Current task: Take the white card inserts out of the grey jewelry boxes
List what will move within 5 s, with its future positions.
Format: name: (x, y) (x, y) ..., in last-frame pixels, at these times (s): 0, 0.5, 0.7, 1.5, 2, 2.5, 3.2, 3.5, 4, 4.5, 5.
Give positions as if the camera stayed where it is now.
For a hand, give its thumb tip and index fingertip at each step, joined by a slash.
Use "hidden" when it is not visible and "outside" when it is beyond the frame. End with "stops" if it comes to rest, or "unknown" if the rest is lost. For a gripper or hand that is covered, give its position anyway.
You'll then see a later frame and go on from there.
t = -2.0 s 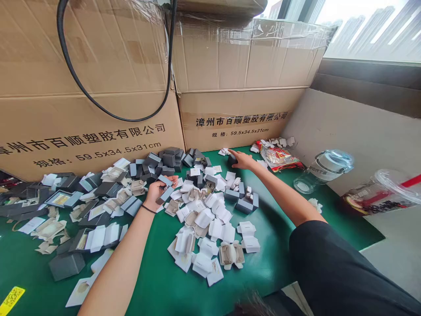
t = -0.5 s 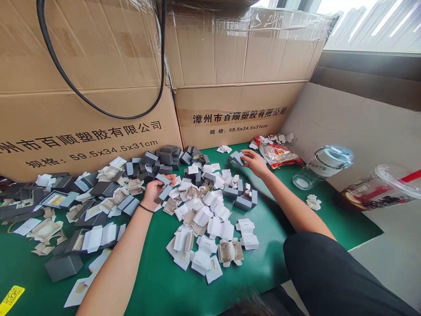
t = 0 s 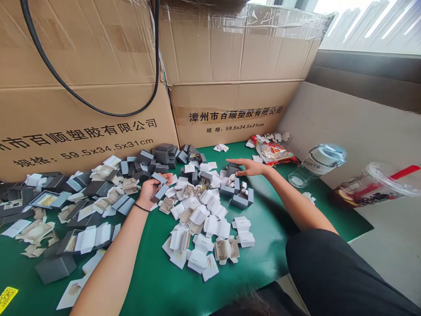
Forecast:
grey jewelry box: (233, 170) (238, 145) (235, 149) (165, 132) (165, 154) stops
white card insert: (257, 159) (257, 159) (257, 159) (257, 159) (247, 147) (250, 143) (240, 146) (223, 177) hidden hidden hidden
white card insert: (221, 147) (221, 147) (221, 147) (221, 147) (221, 147) (221, 147) (221, 147) (221, 147) (217, 148) (229, 164) (223, 169)
left hand: (162, 180)/(163, 178) (162, 181)/(165, 177) (163, 181)/(166, 178) (163, 181)/(164, 178) (164, 180)/(167, 177) (164, 180)/(167, 177) (164, 180)/(167, 177) (164, 180)/(169, 176) (165, 180)/(169, 176) (166, 180)/(169, 178) (166, 180)/(172, 177)
right hand: (236, 175)/(228, 164) (238, 149)/(239, 146) (230, 156)/(234, 151) (166, 138)/(167, 124) (231, 154)/(232, 151) (247, 147)/(248, 140) (245, 143)/(242, 140) (232, 149)/(227, 150) (218, 152)/(217, 149) (232, 158)/(226, 159) (224, 169)/(223, 169)

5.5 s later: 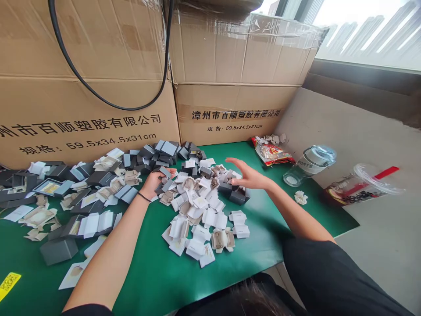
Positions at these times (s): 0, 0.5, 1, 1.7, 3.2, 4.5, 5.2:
grey jewelry box with white lining: (166, 180) (167, 180) (164, 179) (166, 179) (166, 181) (183, 176) (180, 200)
grey jewelry box: (239, 196) (250, 183) (174, 137) hidden hidden hidden hidden
grey jewelry box: (226, 188) (226, 188) (226, 188) (229, 186) (220, 176) (212, 178) (223, 174)
left hand: (166, 174)/(171, 171) (166, 174)/(173, 171) (165, 174)/(171, 171) (166, 174)/(173, 170) (167, 175)/(173, 172) (185, 178)/(187, 180) (182, 196)/(184, 199)
right hand: (230, 184)/(225, 163) (254, 184)/(250, 184) (207, 125)/(198, 128) (230, 190)/(225, 185) (218, 181)/(215, 159) (213, 185)/(207, 165) (228, 168)/(221, 178)

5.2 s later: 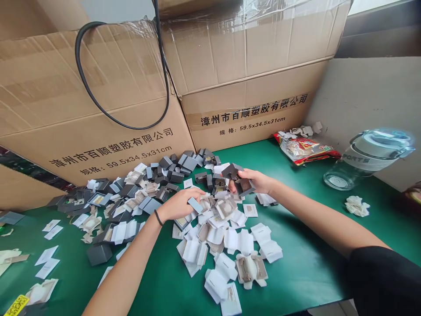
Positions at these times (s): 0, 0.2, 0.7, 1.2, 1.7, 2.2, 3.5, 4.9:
grey jewelry box with white lining: (191, 210) (187, 202) (188, 188) (203, 190) (207, 189) stops
grey jewelry box: (237, 179) (226, 173) (183, 151) stops
left hand: (193, 205)/(196, 209) (198, 196)/(194, 200) (190, 183)/(192, 180) (202, 186)/(203, 182) (203, 188)/(205, 179) (202, 187)/(204, 179) (199, 186)/(202, 181) (205, 189)/(204, 182)
right hand: (237, 173)/(233, 184) (223, 163)/(222, 172) (204, 157)/(201, 157) (212, 189)/(207, 188) (212, 185)/(214, 189) (213, 185)/(213, 188) (208, 190)/(209, 192) (213, 189)/(205, 188)

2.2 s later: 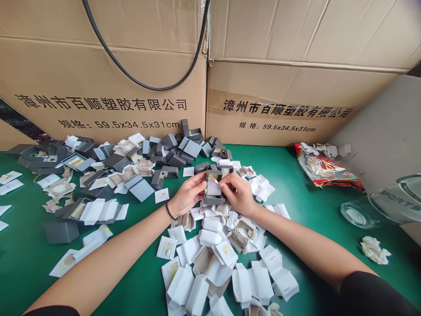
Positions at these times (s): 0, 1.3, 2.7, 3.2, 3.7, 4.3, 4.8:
grey jewelry box with white lining: (213, 188) (208, 185) (210, 184) (204, 182) (197, 180) (204, 182) (207, 186)
small white jewelry card: hidden hidden hidden hidden hidden (225, 168) (216, 168)
left hand: (208, 182)/(211, 173) (204, 179)/(207, 174) (208, 185)/(209, 176) (206, 180)/(205, 172) (197, 173)/(198, 169) (206, 177)/(209, 171) (210, 181)/(211, 177)
right hand: (222, 184)/(221, 187) (213, 187)/(213, 189) (218, 187)/(209, 183) (206, 199)/(204, 195) (212, 191)/(207, 188) (225, 172)/(224, 165) (219, 171)/(215, 165)

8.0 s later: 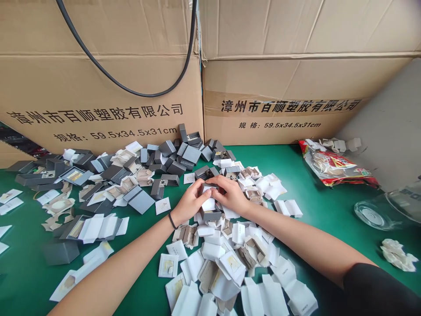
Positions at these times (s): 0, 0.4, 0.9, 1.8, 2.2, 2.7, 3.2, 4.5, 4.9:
grey jewelry box with white lining: (210, 201) (206, 198) (206, 200) (208, 210) (211, 213) (210, 212) (192, 195) (199, 202) (197, 201)
folded white card insert: hidden hidden (227, 207) (230, 197) (230, 198) (227, 199) (216, 192) (221, 185) (218, 184)
left hand: (211, 191)/(209, 189) (210, 188)/(210, 186) (210, 188)/(210, 188) (212, 197)/(221, 193) (217, 203)/(225, 200) (215, 199)/(220, 199) (195, 179)/(204, 180) (203, 187)/(211, 184) (202, 186)/(209, 184)
right hand: (214, 190)/(207, 185) (229, 197)/(225, 198) (231, 225)/(235, 227) (229, 182)/(227, 186) (238, 179)/(232, 176) (229, 185)/(223, 181) (223, 185)/(220, 186) (216, 195)/(218, 174) (218, 194)/(218, 176)

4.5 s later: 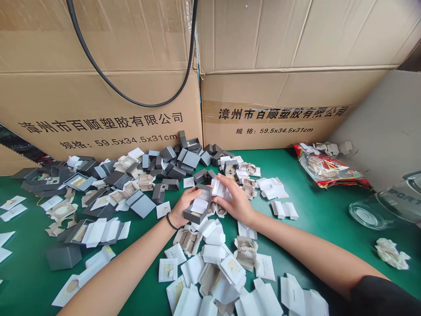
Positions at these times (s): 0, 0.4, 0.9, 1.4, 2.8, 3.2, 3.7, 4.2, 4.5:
grey jewelry box with white lining: (199, 205) (197, 204) (199, 206) (200, 206) (201, 200) (197, 187) (200, 193) stops
folded white card insert: (220, 189) (216, 187) (217, 188) (218, 188) (218, 186) (218, 186) (218, 187) (214, 196) (213, 199)
left hand: (203, 190)/(210, 188) (202, 190)/(208, 188) (204, 191)/(211, 190) (205, 192)/(211, 189) (205, 190)/(205, 188) (200, 185)/(196, 184) (210, 192)/(207, 190) (211, 199)/(205, 191) (212, 202)/(203, 190)
right hand: (215, 198)/(217, 178) (217, 197)/(216, 180) (218, 197)/(216, 180) (218, 196)/(216, 178) (220, 193)/(219, 176) (220, 193)/(220, 176) (220, 198)/(221, 177) (214, 207)/(211, 186) (213, 211)/(209, 188)

